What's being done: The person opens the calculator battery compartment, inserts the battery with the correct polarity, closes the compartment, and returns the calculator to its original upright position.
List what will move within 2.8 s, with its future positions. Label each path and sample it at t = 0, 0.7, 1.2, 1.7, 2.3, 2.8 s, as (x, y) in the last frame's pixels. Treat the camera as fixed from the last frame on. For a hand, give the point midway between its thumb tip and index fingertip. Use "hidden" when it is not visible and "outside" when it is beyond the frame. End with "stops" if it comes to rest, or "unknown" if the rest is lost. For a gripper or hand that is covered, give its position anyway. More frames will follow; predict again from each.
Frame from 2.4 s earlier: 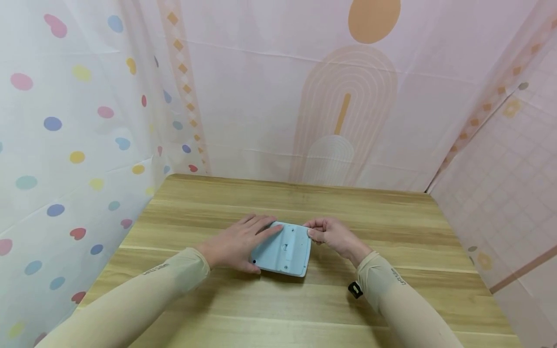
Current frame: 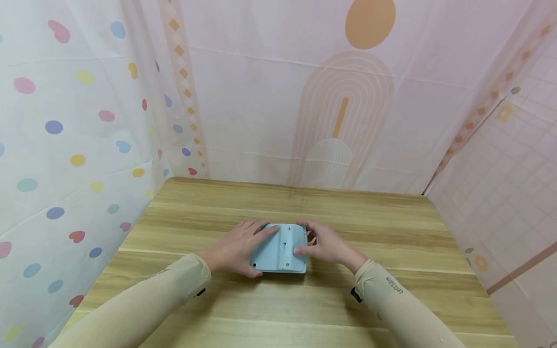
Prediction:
right hand: (283, 235) (280, 243) (278, 249) (273, 249) (270, 245) (272, 241)

